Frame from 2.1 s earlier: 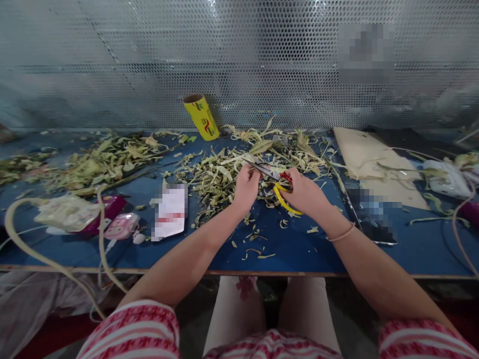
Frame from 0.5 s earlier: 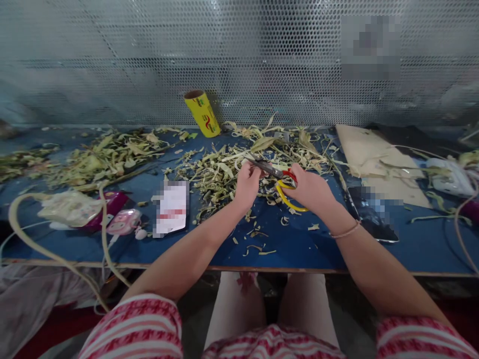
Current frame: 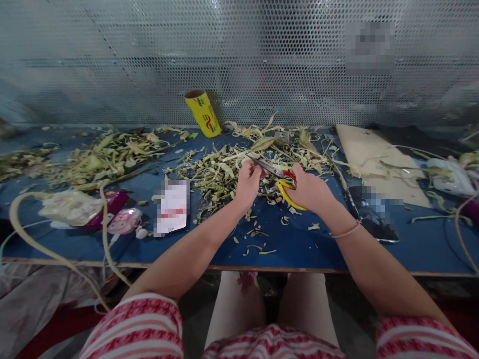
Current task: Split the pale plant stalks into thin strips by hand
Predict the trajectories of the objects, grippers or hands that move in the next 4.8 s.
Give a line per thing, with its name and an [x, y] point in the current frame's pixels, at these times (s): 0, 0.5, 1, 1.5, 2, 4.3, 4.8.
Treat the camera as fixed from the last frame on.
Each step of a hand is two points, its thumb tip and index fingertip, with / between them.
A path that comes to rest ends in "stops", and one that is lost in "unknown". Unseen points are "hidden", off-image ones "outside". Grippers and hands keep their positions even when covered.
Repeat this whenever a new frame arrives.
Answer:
scissors with yellow and red handles: [280, 177] [280, 180] [287, 175] [303, 182] [308, 204] stops
pale plant stalk: [252, 163] [253, 162] [254, 160] [261, 158] [268, 166] stops
left hand: [261, 164]/[264, 164] [262, 165]/[265, 165] [263, 164]/[263, 168] [264, 165]/[267, 162] [272, 180]/[274, 180] unknown
right hand: [281, 186]/[291, 176] [281, 187]/[290, 178] [283, 176]/[292, 173] [304, 185]/[313, 178] [276, 160]/[273, 161] [266, 181]/[260, 180] [272, 188]/[260, 184]

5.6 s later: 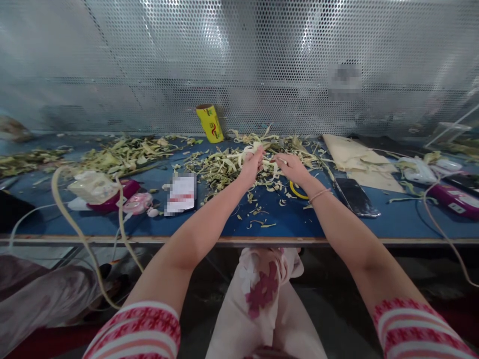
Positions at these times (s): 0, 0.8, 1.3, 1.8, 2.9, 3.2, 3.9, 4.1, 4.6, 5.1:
pale plant stalk: [254, 151] [264, 153] [261, 155] [257, 158] [259, 164] [258, 165] [264, 163] [264, 163] [271, 159] [272, 161]
left hand: [263, 144]/[263, 156] [267, 151]/[265, 159] [273, 150]/[269, 161] [267, 149]/[263, 158] unknown
right hand: [275, 160]/[269, 164] [272, 148]/[270, 155] [268, 153]/[270, 154] [274, 154]/[275, 155] [260, 175]/[253, 167] [259, 176]/[253, 169] [266, 165]/[267, 161] [270, 169]/[265, 164] [270, 157]/[267, 162] [270, 149]/[278, 156]

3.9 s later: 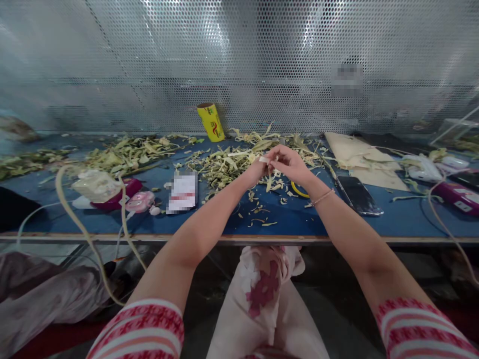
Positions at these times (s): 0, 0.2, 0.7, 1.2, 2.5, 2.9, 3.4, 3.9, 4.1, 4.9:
pale plant stalk: [265, 162] [265, 161] [272, 157] [274, 159] [272, 156] [271, 154] [276, 164] [269, 164] [267, 165] [277, 163]
left hand: [276, 156]/[273, 160] [274, 154]/[270, 159] [272, 151]/[269, 157] [284, 155]/[278, 165] [276, 152]/[271, 159] [273, 154]/[271, 158] [282, 164]/[275, 170] [281, 172]/[275, 176] [281, 171]/[278, 173] [287, 171]/[280, 177]
right hand: [267, 163]/[268, 159] [272, 167]/[267, 162] [271, 154]/[268, 161] [271, 147]/[280, 154] [279, 147]/[279, 156] [278, 151]/[273, 150] [272, 154]/[269, 155] [272, 159]/[259, 154] [269, 157]/[259, 157] [271, 162]/[267, 146]

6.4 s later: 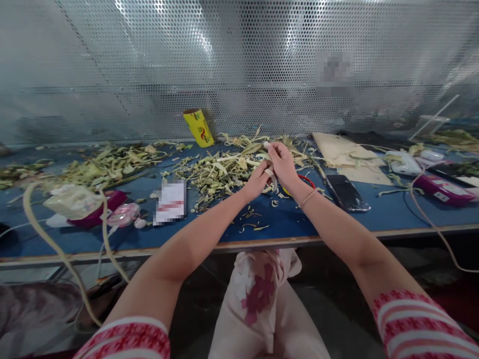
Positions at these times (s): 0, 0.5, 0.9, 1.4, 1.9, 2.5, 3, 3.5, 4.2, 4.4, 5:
pale plant stalk: [269, 165] [263, 162] [260, 161] [260, 161] [259, 161] [258, 159] [262, 160] [263, 159] [267, 161] [268, 162] [270, 156]
left hand: [278, 165]/[273, 171] [268, 159]/[265, 168] [263, 154]/[261, 165] [261, 155]/[261, 161] [261, 160]/[262, 160] [263, 161]/[260, 165] [265, 164]/[264, 159] [264, 160]/[259, 157] [262, 161]/[264, 158] [263, 161]/[265, 158] [263, 151]/[260, 165]
right hand: [268, 144]/[267, 149] [263, 149]/[262, 152] [263, 147]/[263, 151] [263, 155]/[261, 153] [263, 159]/[262, 159] [264, 159]/[260, 158] [264, 159]/[263, 158] [265, 158]/[265, 158] [266, 146]/[267, 157] [267, 145]/[266, 156] [272, 142]/[267, 153]

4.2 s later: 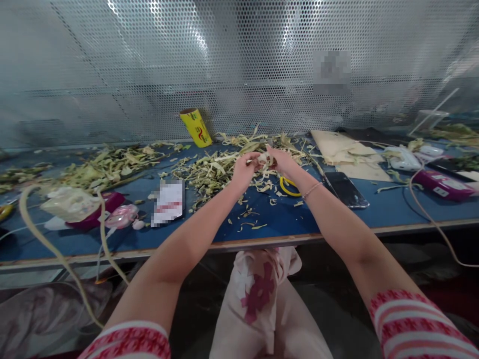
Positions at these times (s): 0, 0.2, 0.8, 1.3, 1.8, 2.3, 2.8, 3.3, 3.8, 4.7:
left hand: [260, 159]/[261, 156] [260, 159]/[262, 157] [260, 150]/[258, 164] [261, 151]/[262, 166] [260, 150]/[259, 159] [257, 156]/[255, 158] stops
right hand: [263, 145]/[264, 156] [264, 144]/[264, 155] [268, 140]/[264, 152] [270, 142]/[265, 151] [259, 152]/[270, 160] [263, 157]/[264, 157] [259, 161]/[261, 161] [262, 154]/[262, 155] [259, 152]/[262, 154] [259, 151]/[262, 156]

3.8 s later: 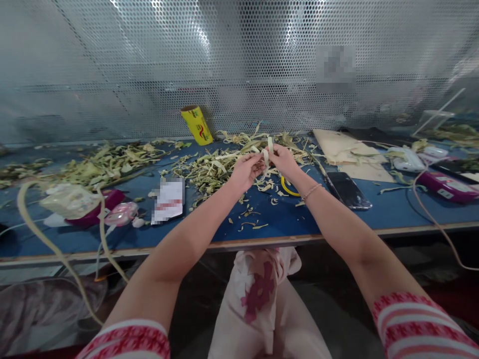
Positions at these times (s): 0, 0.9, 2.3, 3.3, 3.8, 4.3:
left hand: [263, 154]/[261, 156] [261, 156]/[260, 157] [261, 152]/[261, 157] [253, 148]/[255, 155] unknown
right hand: [260, 151]/[264, 153] [261, 150]/[264, 155] [258, 151]/[262, 157] [268, 146]/[270, 154] [269, 143]/[273, 150] [267, 144]/[267, 157]

